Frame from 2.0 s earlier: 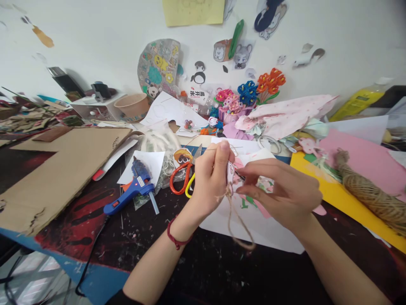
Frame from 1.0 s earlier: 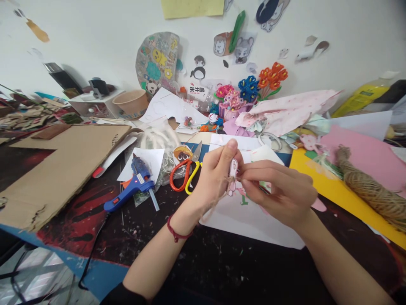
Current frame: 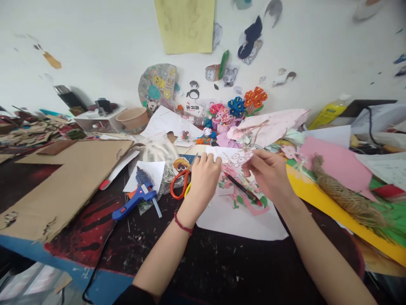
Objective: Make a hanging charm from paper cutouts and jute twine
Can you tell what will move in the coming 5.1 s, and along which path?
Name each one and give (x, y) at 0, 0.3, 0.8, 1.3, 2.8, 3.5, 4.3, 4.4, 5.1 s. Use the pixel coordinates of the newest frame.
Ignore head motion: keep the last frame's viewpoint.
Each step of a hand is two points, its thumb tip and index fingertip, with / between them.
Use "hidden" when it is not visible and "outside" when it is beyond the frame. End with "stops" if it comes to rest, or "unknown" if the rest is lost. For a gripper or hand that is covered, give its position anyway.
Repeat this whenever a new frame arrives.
paper cutout charm with jute twine loop: (240, 159) (244, 138) (263, 85) (275, 87) (282, 102) (268, 105) (265, 91) (266, 89) (274, 89)
left hand: (214, 166)/(218, 169) (230, 129)/(233, 127) (262, 69)/(266, 73) (289, 53)/(282, 68) (296, 71)/(282, 88) (292, 62)/(276, 81) (284, 58)/(267, 75) (275, 60)/(263, 75) (273, 63)/(272, 56)
right hand: (247, 155)/(245, 162) (253, 132)/(248, 136) (279, 74)/(271, 83) (321, 50)/(292, 59) (292, 89)/(285, 91) (278, 100)/(279, 96) (279, 84)/(276, 81) (280, 82)/(274, 81) (289, 76)/(282, 75)

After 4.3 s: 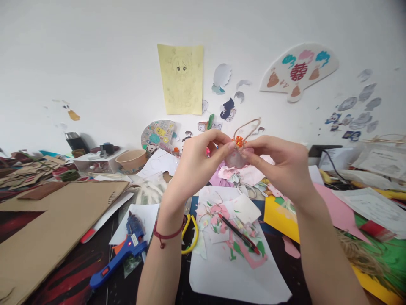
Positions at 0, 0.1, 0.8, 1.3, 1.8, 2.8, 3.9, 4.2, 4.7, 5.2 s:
paper cutout charm with jute twine loop: (236, 158) (236, 156) (240, 158) (239, 165) (240, 157) (251, 155) (250, 158) (245, 156) (241, 196) (248, 208)
left hand: (241, 145)/(235, 149) (237, 144)/(233, 149) (236, 146)/(235, 142) (243, 153)/(239, 157) (243, 140)/(238, 145) (247, 144)/(249, 148) (250, 147)/(252, 149) (243, 153)/(240, 154) (245, 188)/(239, 187) (251, 196)/(242, 192)
right hand: (243, 153)/(242, 151) (244, 152)/(240, 151) (247, 152)/(243, 151) (243, 157)/(242, 158) (245, 154)/(243, 159) (254, 142)/(255, 141) (254, 150)/(245, 144) (263, 142)/(255, 136) (249, 160)/(246, 156) (254, 161)/(255, 166)

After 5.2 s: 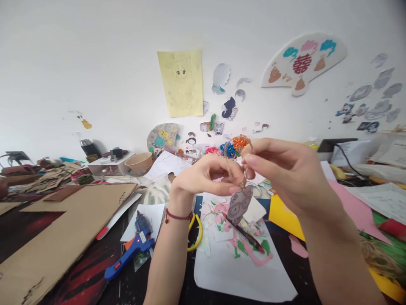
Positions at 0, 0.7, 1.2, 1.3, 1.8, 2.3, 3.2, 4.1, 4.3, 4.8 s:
paper cutout charm with jute twine loop: (240, 204) (244, 209) (254, 174) (252, 167) (247, 162) (257, 170) (247, 163) (244, 161) (244, 158) (248, 152)
left hand: (243, 193)/(237, 190) (242, 198)/(238, 196) (255, 170)/(248, 172) (251, 160)/(247, 164) (250, 151)/(248, 162) (250, 157)/(252, 148) (248, 147)/(247, 145) (243, 144)/(246, 147) (243, 142)/(247, 147) (247, 141)/(252, 147)
right hand: (244, 160)/(245, 164) (293, 132)/(253, 141) (269, 145)/(260, 142) (251, 171)/(252, 144) (249, 154)/(243, 152) (257, 160)/(252, 153) (252, 155)/(251, 149) (255, 149)/(248, 152) (255, 149)/(251, 150) (258, 149)/(257, 155)

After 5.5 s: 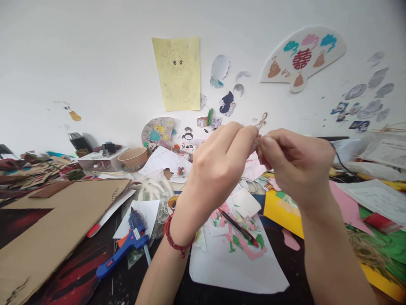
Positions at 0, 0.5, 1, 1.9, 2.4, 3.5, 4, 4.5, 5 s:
paper cutout charm with jute twine loop: (255, 146) (251, 150) (250, 150) (258, 152) (256, 151) (259, 151) (258, 152) (257, 155) (254, 167)
left hand: (251, 139)/(256, 144) (252, 133)/(254, 142) (247, 135)/(254, 140) (256, 140)/(261, 145) (255, 138)/(258, 142) (259, 136)/(260, 132) (264, 139)/(259, 126) (257, 134)/(247, 130) (260, 145)/(246, 152)
right hand: (262, 141)/(264, 162) (269, 135)/(261, 153) (255, 150)/(252, 144) (265, 144)/(263, 155) (276, 133)/(275, 165) (263, 133)/(263, 130) (265, 132)/(263, 133) (262, 137)/(263, 136) (253, 152)/(254, 151)

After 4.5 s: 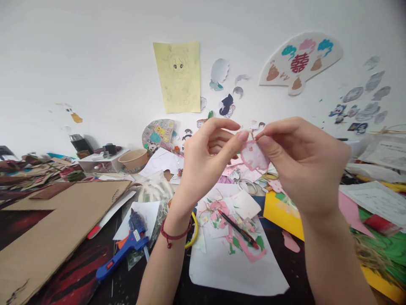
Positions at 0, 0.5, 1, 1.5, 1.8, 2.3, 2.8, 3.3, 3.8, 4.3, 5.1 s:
paper cutout charm with jute twine loop: (254, 156) (251, 168) (255, 169) (261, 169) (255, 172) (257, 170) (255, 166) (261, 160) (260, 159) (250, 161) (256, 162)
left hand: (253, 135)/(244, 132) (257, 146)/(244, 154) (249, 148)/(250, 153) (248, 138)/(245, 145) (263, 151)/(246, 158) (249, 148)/(246, 156) (253, 142)/(254, 147) (263, 144)/(258, 145) (257, 146)/(254, 149) (250, 149)/(245, 152) (255, 144)/(255, 149)
right hand: (259, 139)/(259, 138) (250, 153)/(251, 152) (253, 151)/(255, 149) (259, 150)/(261, 148) (255, 154)/(254, 154) (254, 154)/(255, 153) (255, 150)/(256, 147) (263, 141)/(264, 139) (261, 144)/(255, 149) (255, 152)/(244, 151) (255, 145)/(251, 145)

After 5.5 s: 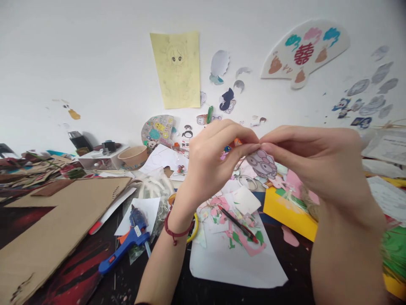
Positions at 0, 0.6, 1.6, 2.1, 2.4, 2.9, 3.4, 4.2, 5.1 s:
paper cutout charm with jute twine loop: (261, 163) (266, 158) (272, 163) (270, 163) (271, 162) (265, 163) (263, 166) (256, 166) (254, 168)
left hand: (259, 141)/(258, 149) (265, 136)/(262, 145) (270, 146)/(256, 145) (264, 150)/(254, 149) (263, 148)/(254, 151) (255, 148)/(255, 153) (254, 155)/(253, 160) (251, 145)/(251, 159) (247, 153)/(246, 159)
right hand: (261, 148)/(257, 150) (267, 144)/(265, 146) (261, 148)/(263, 153) (260, 147)/(263, 152) (260, 147)/(262, 149) (262, 148)/(257, 145) (258, 158)/(258, 156) (258, 149)/(255, 158) (257, 151)/(255, 157)

